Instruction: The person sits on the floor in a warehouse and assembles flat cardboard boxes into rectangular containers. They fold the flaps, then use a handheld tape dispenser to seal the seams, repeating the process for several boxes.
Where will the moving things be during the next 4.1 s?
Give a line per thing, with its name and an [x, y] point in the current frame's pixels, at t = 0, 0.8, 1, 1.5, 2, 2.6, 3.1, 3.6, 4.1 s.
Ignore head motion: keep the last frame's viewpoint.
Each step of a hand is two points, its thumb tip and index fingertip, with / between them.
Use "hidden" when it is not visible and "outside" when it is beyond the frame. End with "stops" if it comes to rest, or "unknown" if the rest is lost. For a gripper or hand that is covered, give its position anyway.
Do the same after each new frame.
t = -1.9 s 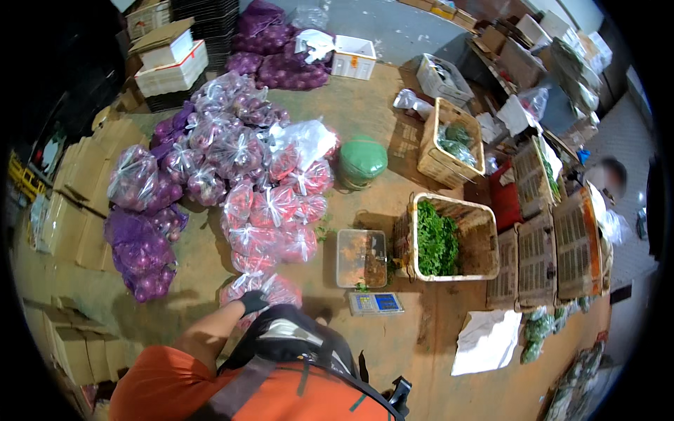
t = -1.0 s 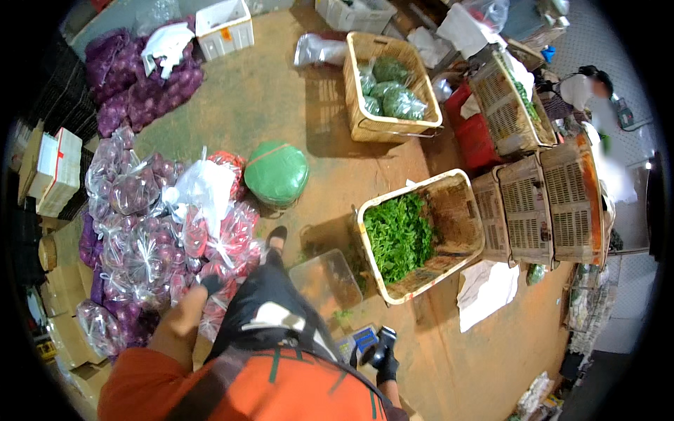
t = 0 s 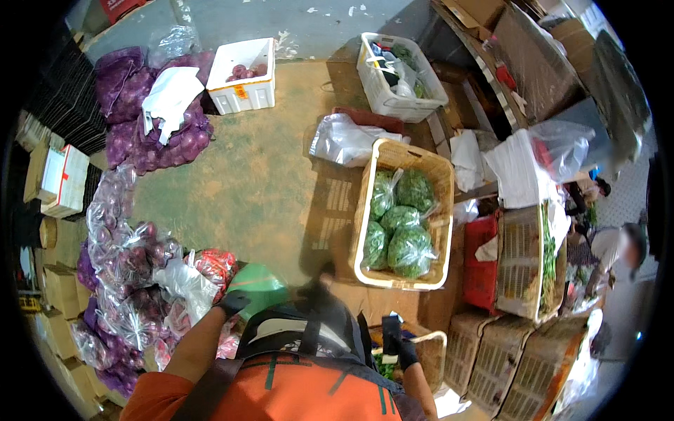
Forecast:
black handheld tape dispenser: [391, 333] [383, 206] [368, 172] [360, 135] [383, 84] hidden hidden [383, 59] hidden
open cardboard box with barcode label: hidden [478, 9] [478, 9] [478, 9] [478, 9] [478, 9] [487, 18] [483, 22] [482, 30]
left hand: [248, 302]/[246, 301] [214, 245]/[215, 250] [202, 158]/[200, 161] [294, 8]/[298, 11] outside outside outside outside outside
right hand: [393, 338]/[393, 339] [385, 209]/[389, 215] [370, 177]/[377, 180] [364, 131]/[366, 140] [382, 88]/[383, 93] [400, 63]/[398, 69] [398, 54]/[395, 58] [381, 55]/[376, 58] [349, 58]/[344, 63]

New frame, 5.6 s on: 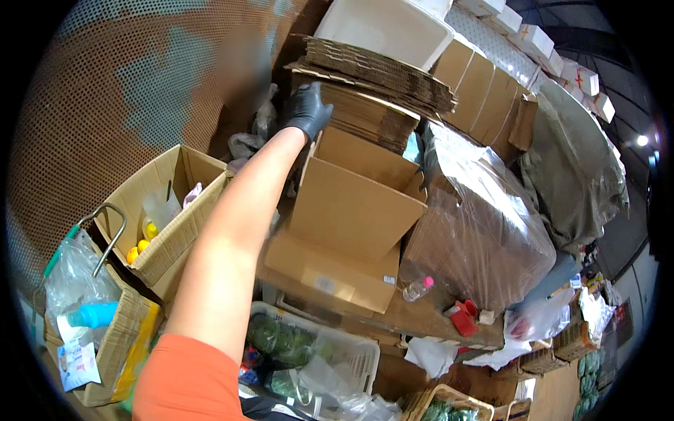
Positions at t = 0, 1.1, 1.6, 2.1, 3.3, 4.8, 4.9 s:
thick stack of flattened cardboard boxes: [379, 74] [387, 76] [393, 81] [405, 84] [404, 90] [413, 95] [417, 95]
left hand: [328, 104]/[314, 84] [426, 110]/[453, 103] [442, 117]/[448, 113] [412, 109]/[425, 109] [413, 86]/[402, 67] [414, 97]/[412, 64] [415, 95]/[418, 63]

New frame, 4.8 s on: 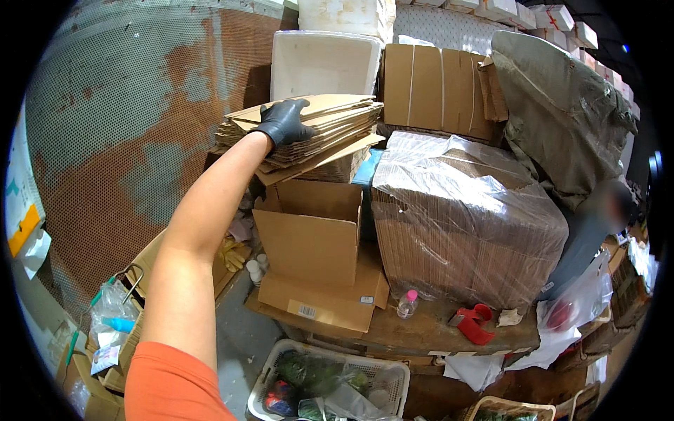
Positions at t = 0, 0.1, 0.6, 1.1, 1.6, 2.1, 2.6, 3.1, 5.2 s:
thick stack of flattened cardboard boxes: [303, 132] [303, 131] [302, 130] [305, 133] [301, 132] [293, 135] [283, 137] [287, 136] hidden
left hand: [313, 131]/[306, 102] [310, 129]/[307, 100] [291, 123]/[289, 97] [279, 142]/[274, 112] [268, 142]/[282, 115] [243, 150]/[272, 114] [258, 161]/[266, 111] [252, 132]/[264, 107] unknown

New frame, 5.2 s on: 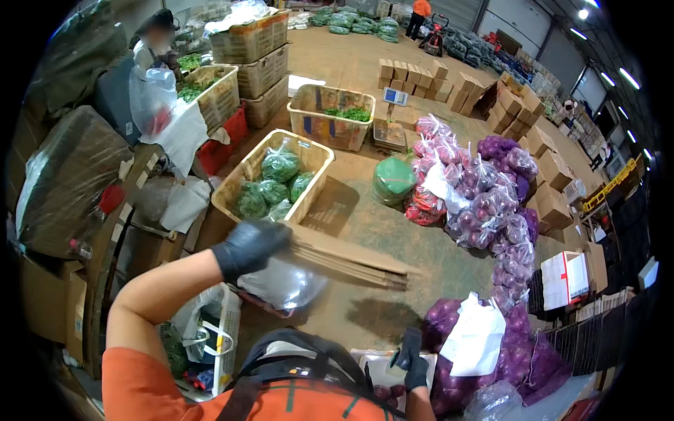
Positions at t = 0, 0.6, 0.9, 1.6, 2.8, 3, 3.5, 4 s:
black handheld tape dispenser: [408, 347] [438, 309] [453, 280] [447, 146] [351, 142] [351, 166] [351, 177] [365, 178]
small bundle of flattened cardboard boxes: [342, 260] [373, 206] [352, 187] [344, 190] [361, 198] [357, 202] [361, 209] [347, 160]
left hand: [273, 247]/[282, 238] [336, 200]/[338, 195] [333, 189]/[330, 182] [346, 205]/[339, 204] [393, 205]/[390, 212] [386, 210]/[382, 215] [388, 219]/[386, 227] [381, 175]/[378, 184]
right hand: [408, 347]/[405, 348] [443, 312]/[439, 316] [455, 283]/[454, 288] [447, 143]/[451, 148] [352, 134]/[352, 135] [352, 158]/[353, 159] [355, 166]/[354, 170] [367, 168]/[366, 172]

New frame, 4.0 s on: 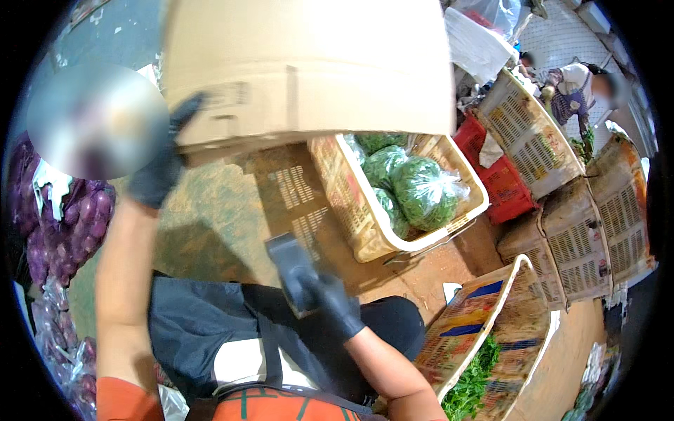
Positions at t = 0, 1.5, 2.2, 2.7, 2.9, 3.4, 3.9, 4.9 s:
black handheld tape dispenser: [293, 270] [416, 187] [428, 195] stops
brown cardboard box: hidden [230, 144] [273, 209] [259, 221] [260, 227] [241, 220] [250, 249] [251, 243]
small bundle of flattened cardboard boxes: [307, 74] [437, 192] stops
left hand: [195, 109]/[195, 101] [210, 231]/[206, 233] [277, 255]/[272, 238] [266, 254]/[262, 235] [247, 241]/[247, 241] [212, 212]/[215, 197] [204, 236]/[188, 207] [238, 281]/[221, 276]
right hand: [304, 276]/[302, 278] [406, 190]/[426, 177] [272, 236]/[273, 231] [268, 223]/[269, 226] [275, 227]/[280, 222] [293, 206]/[305, 174] [308, 243]/[317, 239] [288, 247]/[302, 246]

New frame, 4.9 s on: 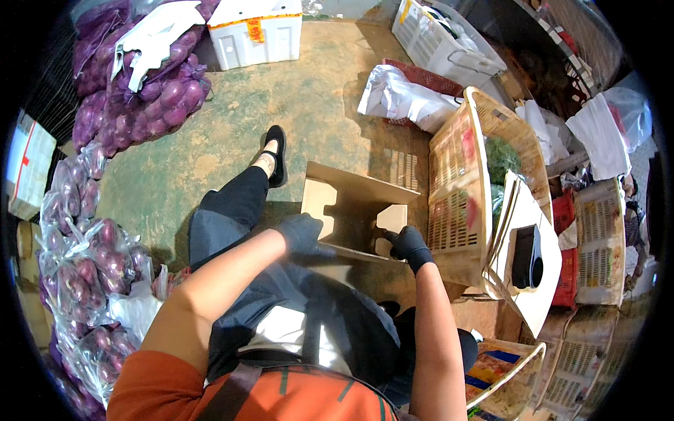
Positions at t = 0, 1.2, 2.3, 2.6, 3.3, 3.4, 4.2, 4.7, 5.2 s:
black handheld tape dispenser: [527, 257] [527, 257] [525, 249] [508, 213] [391, 218] [392, 218] [383, 215] stops
brown cardboard box: [356, 214] [352, 210] [358, 225] [356, 220] [351, 224] [351, 224] [351, 226] [351, 226] [358, 232]
left hand: [333, 249]/[312, 233] [325, 214]/[333, 199] [319, 199]/[316, 176] [322, 197]/[319, 173] [337, 194]/[331, 185] [346, 189]/[349, 203] [329, 194]/[331, 197] [299, 192]/[297, 193] [310, 211]/[308, 218]
right hand: [385, 234]/[396, 238] [404, 212]/[409, 210] [521, 258]/[535, 261] [502, 242]/[514, 233] [414, 205]/[409, 217] [413, 205]/[408, 217] [399, 214]/[399, 218] stops

